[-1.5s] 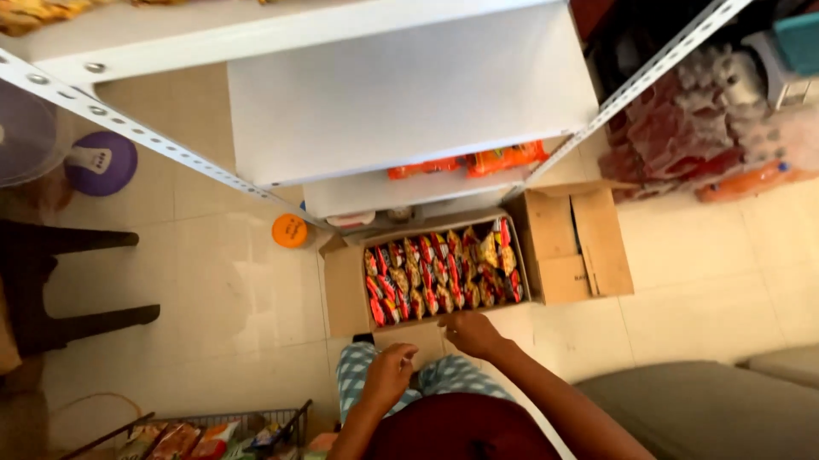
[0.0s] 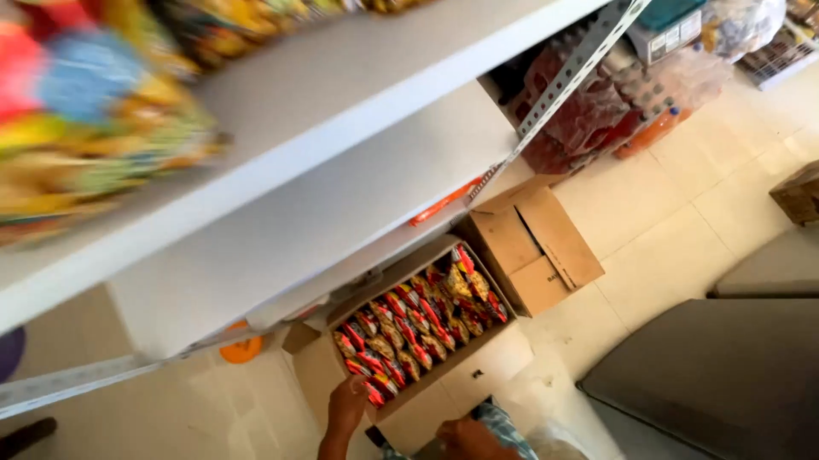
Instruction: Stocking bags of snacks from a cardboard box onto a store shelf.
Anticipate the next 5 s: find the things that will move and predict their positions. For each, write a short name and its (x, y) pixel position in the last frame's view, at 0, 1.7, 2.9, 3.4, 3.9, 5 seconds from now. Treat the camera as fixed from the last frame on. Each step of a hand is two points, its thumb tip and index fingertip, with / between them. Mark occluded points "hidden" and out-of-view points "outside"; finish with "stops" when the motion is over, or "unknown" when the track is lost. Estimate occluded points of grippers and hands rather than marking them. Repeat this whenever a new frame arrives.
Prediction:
red Ding Dong snack bag: hidden (450, 336) (458, 398) (439, 383) (427, 424) (397, 375)
left hand: (372, 383)/(367, 373) (432, 335)/(423, 323) (489, 444)/(439, 397) (457, 438)/(406, 388) (441, 453)/(360, 369) (387, 417)/(370, 383)

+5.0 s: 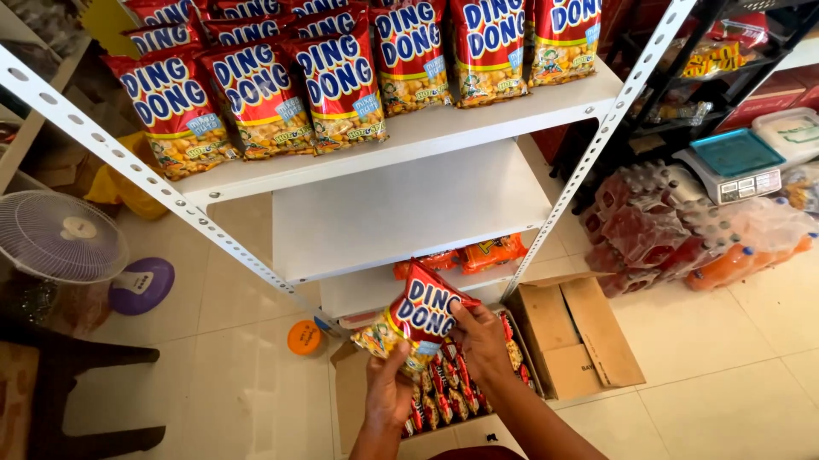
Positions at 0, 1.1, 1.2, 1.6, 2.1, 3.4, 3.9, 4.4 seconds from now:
red Ding Dong snack bag: (417, 319) (450, 277) (457, 242) (456, 77) (420, 75) (433, 128) hidden hidden
left hand: (402, 343)/(398, 325) (443, 288)/(410, 255) (448, 258)/(416, 221) (428, 168)/(396, 132) (428, 174)/(409, 133) (397, 199)/(366, 169) outside/(423, 448) outside
right hand: (455, 305)/(449, 300) (464, 292)/(460, 268) (470, 255)/(466, 233) (467, 95)/(469, 76) (433, 86)/(434, 63) (500, 144)/(502, 125) (500, 353)/(493, 348) outside

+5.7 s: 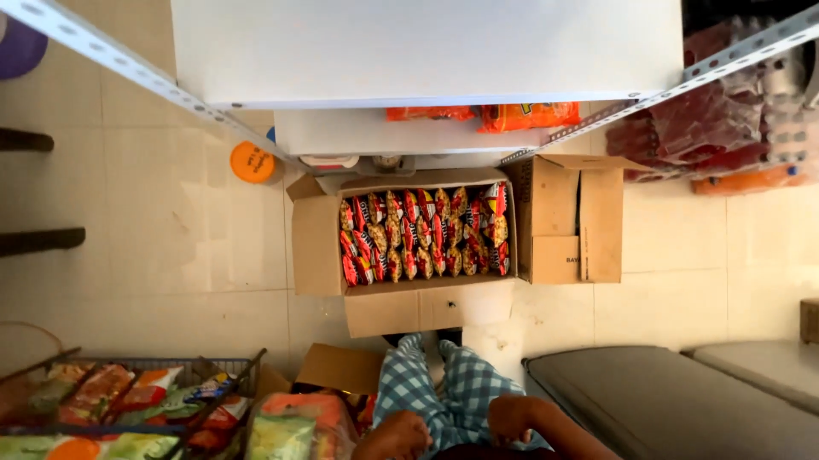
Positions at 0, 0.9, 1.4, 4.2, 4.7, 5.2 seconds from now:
open cardboard box of snack bags: (425, 236) (425, 236) (420, 251) hidden hidden (357, 244)
left hand: (430, 450)/(428, 456) (351, 287)/(318, 280) (339, 280)/(340, 283) unknown
right hand: (498, 451)/(505, 450) (523, 277)/(537, 259) (518, 267)/(528, 261) unknown

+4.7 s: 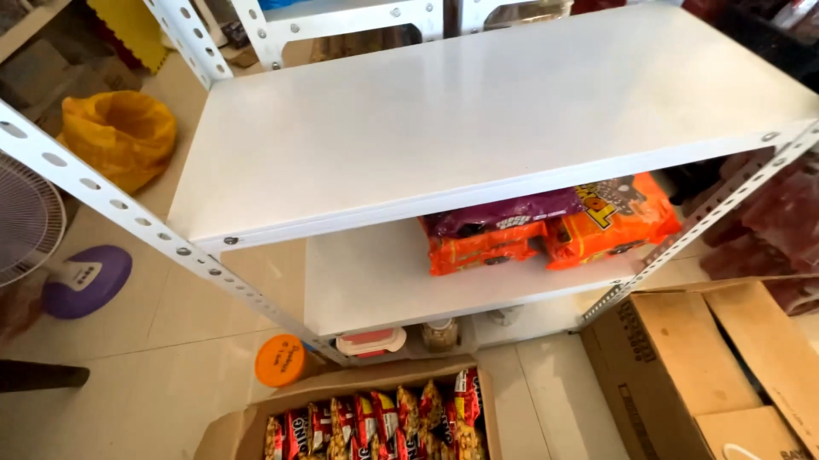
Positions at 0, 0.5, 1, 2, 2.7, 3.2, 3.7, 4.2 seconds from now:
red Ding Dong snack bag: (611, 456) (611, 456) (611, 456) (595, 454) (557, 437) (545, 459) (515, 437) (504, 423)

